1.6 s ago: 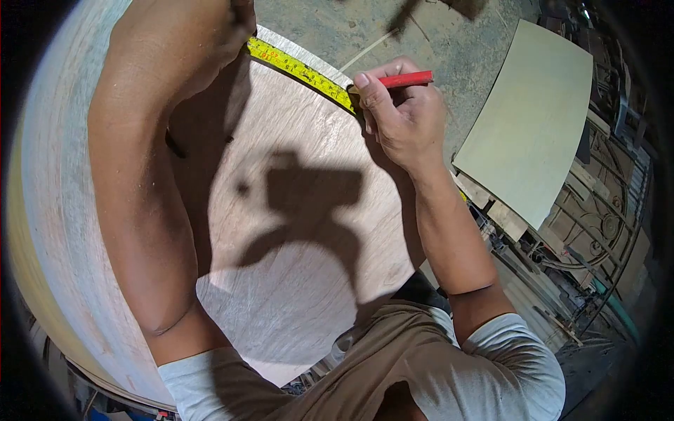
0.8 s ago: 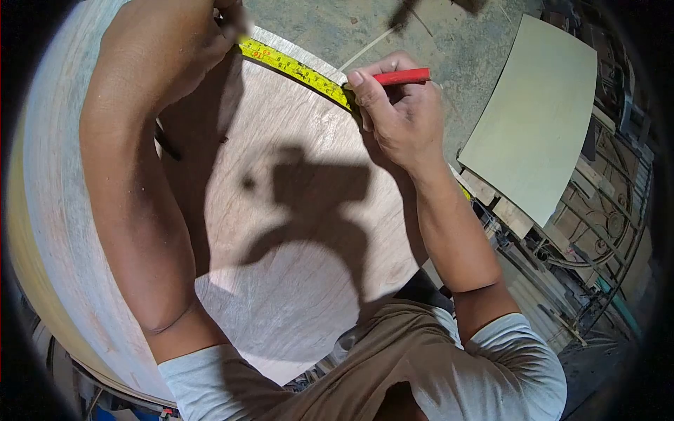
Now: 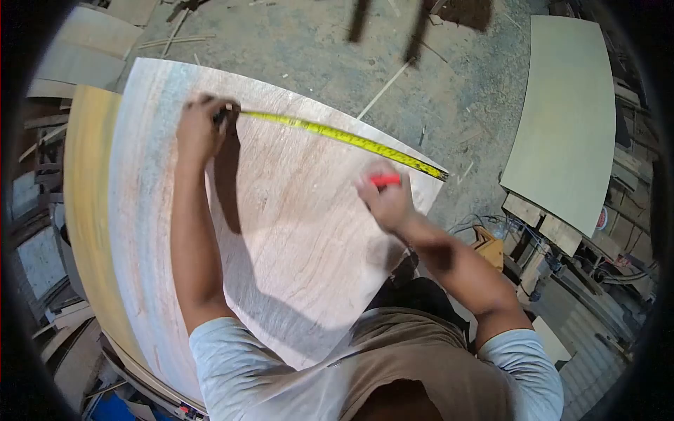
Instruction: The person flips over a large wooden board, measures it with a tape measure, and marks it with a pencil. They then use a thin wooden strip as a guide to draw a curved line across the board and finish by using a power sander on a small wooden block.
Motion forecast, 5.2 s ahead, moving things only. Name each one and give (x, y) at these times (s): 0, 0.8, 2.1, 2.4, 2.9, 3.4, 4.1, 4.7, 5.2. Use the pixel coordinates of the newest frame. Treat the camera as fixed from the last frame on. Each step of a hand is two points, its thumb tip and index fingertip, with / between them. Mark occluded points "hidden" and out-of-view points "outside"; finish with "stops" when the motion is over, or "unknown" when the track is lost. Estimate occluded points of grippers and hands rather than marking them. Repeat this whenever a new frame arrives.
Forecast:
tape measure with yellow blade: (220, 114) hidden outside outside hidden hidden hidden hidden hidden
red carpenter pencil: (383, 181) (490, 354) (384, 404) outside (245, 416) outside outside (306, 415) outside
long thin pale wooden strip: hidden hidden (207, 407) (207, 407) (207, 407) (192, 398) (190, 396) (211, 375) (197, 354)
left hand: (225, 118)/(232, 110) (491, 355)/(496, 343) outside outside outside outside outside (235, 420)/(222, 415) (225, 410)/(207, 404)
right hand: (357, 181)/(366, 183) (493, 354)/(493, 346) (382, 403)/(380, 401) outside (245, 418)/(235, 413) outside/(240, 418) outside (305, 416)/(302, 413) outside/(353, 419)

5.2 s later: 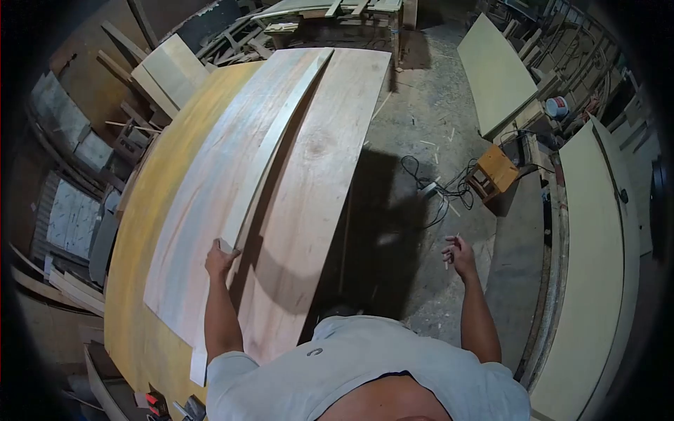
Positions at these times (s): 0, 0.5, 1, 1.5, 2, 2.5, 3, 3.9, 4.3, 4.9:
red carpenter pencil: (453, 247) (395, 151) (396, 87) (346, 44) (342, 44) (342, 44) (342, 44) (345, 48) hidden hidden
long thin pale wooden strip: (244, 200) (270, 170) (293, 135) (299, 148) (309, 114) (306, 114) (305, 115) (306, 119) (286, 207) (276, 190)
left hand: (241, 252)/(219, 241) (271, 174)/(253, 167) (301, 114)/(283, 110) (300, 119)/(285, 114) (296, 129)/(282, 123) (294, 129)/(279, 126) (296, 125)/(278, 128) (292, 134)/(281, 128) (280, 155)/(263, 155) (272, 184)/(253, 183)
right hand: (451, 247)/(446, 241) (390, 151)/(394, 157) (387, 89)/(391, 96) (342, 44)/(343, 47) (336, 47)/(337, 49) (336, 47)/(338, 50) (337, 47)/(339, 50) (341, 50)/(343, 52) (348, 50)/(348, 51) (341, 42)/(346, 45)

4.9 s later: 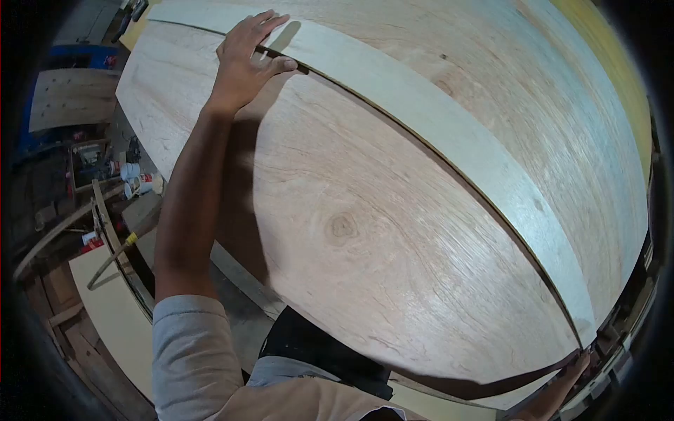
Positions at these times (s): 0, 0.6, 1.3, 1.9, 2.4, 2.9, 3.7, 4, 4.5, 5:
long thin pale wooden strip: (390, 84) (408, 86) (412, 79) (424, 88) (424, 89) (412, 84) (411, 84) (409, 87) (531, 174) (553, 250)
left hand: (296, 65)/(284, 17) (282, 19)/(281, 6) (289, 3)/(289, 2) (278, 12)/(283, 9) (276, 12)/(282, 8) (277, 13)/(281, 7) (280, 14)/(285, 8) (272, 22)/(272, 8) (248, 13)/(252, 4) (339, 10)/outside
right hand: (593, 344)/(586, 345) (572, 350)/(578, 349) (587, 371)/(592, 359) (596, 372)/(596, 363) (592, 365)/(588, 359) (588, 350)/(581, 349) (588, 349)/(583, 348) (586, 348)/(583, 346) (586, 346)/(587, 340) (590, 345)/(585, 347)

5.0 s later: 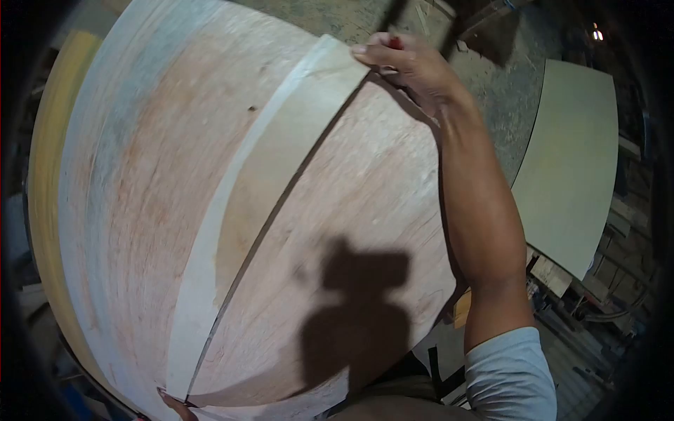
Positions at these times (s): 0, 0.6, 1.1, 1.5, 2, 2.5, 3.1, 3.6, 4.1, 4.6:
red carpenter pencil: (394, 43) (387, 46) (385, 45) (386, 43) (387, 42) (193, 284) (154, 381) (155, 376) hidden hidden
long thin pale wooden strip: (187, 353) (186, 348) (185, 350) (185, 349) (184, 348) (171, 367) (171, 393) (171, 396) (171, 393) (170, 389)
left hand: (159, 390)/(154, 383) (159, 393)/(154, 386) (160, 394)/(154, 386) (159, 394)/(155, 387) (159, 394)/(154, 387) (168, 391)/(157, 384) (175, 396)/(163, 393) (176, 411)/(162, 409) (179, 406)/(162, 404) (178, 413)/(162, 408)
right hand: (352, 54)/(366, 61) (347, 59)/(365, 70) (349, 59)/(360, 71) (350, 57)/(363, 70) (353, 56)/(364, 70) (379, 41)/(377, 29) (157, 381)/(154, 380) (158, 374)/(154, 372) (159, 370)/(158, 363) (153, 352)/(155, 350)

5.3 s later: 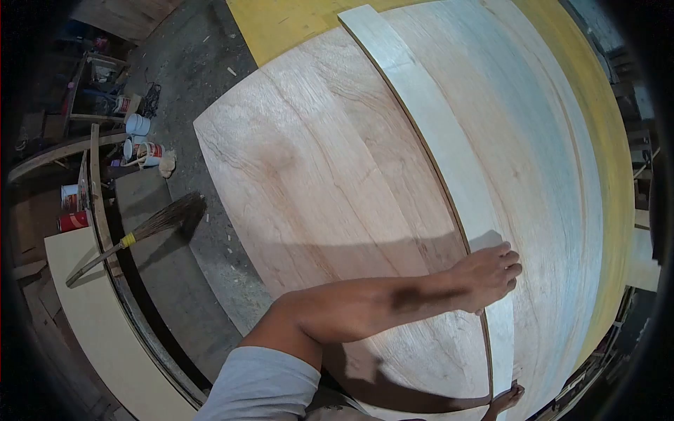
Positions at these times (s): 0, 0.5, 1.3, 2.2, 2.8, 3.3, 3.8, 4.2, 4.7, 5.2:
long thin pale wooden strip: (502, 347) (503, 349) (503, 352) (500, 349) (499, 347) (504, 373) (502, 379) stops
left hand: (480, 306)/(502, 277) (492, 289)/(497, 281) (492, 287)/(496, 279) (498, 283)/(495, 283) (498, 286)/(501, 280) (500, 318)/(523, 296) (529, 330)/(523, 321) (528, 324)/(519, 317) (528, 318)/(519, 312) (527, 317)/(520, 308)
right hand: (517, 388)/(515, 387) (516, 387)/(515, 385) (517, 388)/(515, 387) (516, 387)/(514, 387) (517, 384)/(515, 385) (516, 387)/(515, 387) (515, 399)/(517, 395) (486, 413)/(506, 410) stops

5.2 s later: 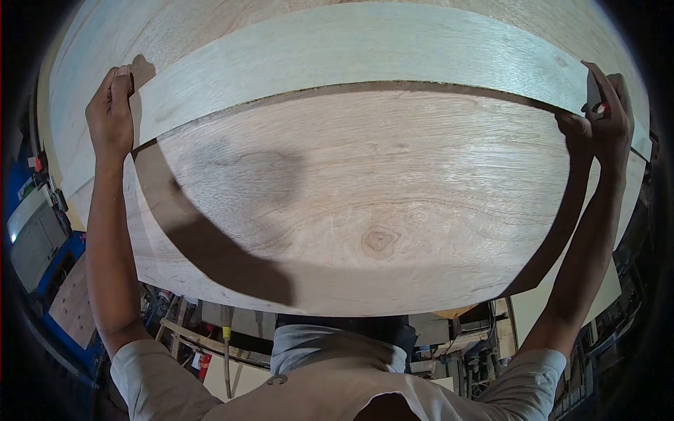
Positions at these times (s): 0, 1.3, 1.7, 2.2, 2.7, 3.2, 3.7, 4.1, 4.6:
red carpenter pencil: (601, 108) (603, 109) (603, 109) (602, 112) (600, 116) (640, 158) (651, 173) hidden (651, 173)
long thin pale wooden strip: (332, 44) (317, 47) (314, 48) (305, 51) (491, 66) (541, 77) (643, 148) (544, 89) (570, 102)
left hand: (124, 71)/(128, 82) (122, 69)/(126, 82) (123, 69)/(127, 82) (122, 72)/(124, 88) outside (561, 33)/(549, 37) (544, 25)/(524, 26) (589, 67)/(553, 48) (577, 82)/(577, 67)
right hand: (565, 116)/(588, 63) (568, 108)/(591, 65) (563, 111)/(588, 62) (577, 85)/(583, 65) (585, 111)/(602, 94) unknown

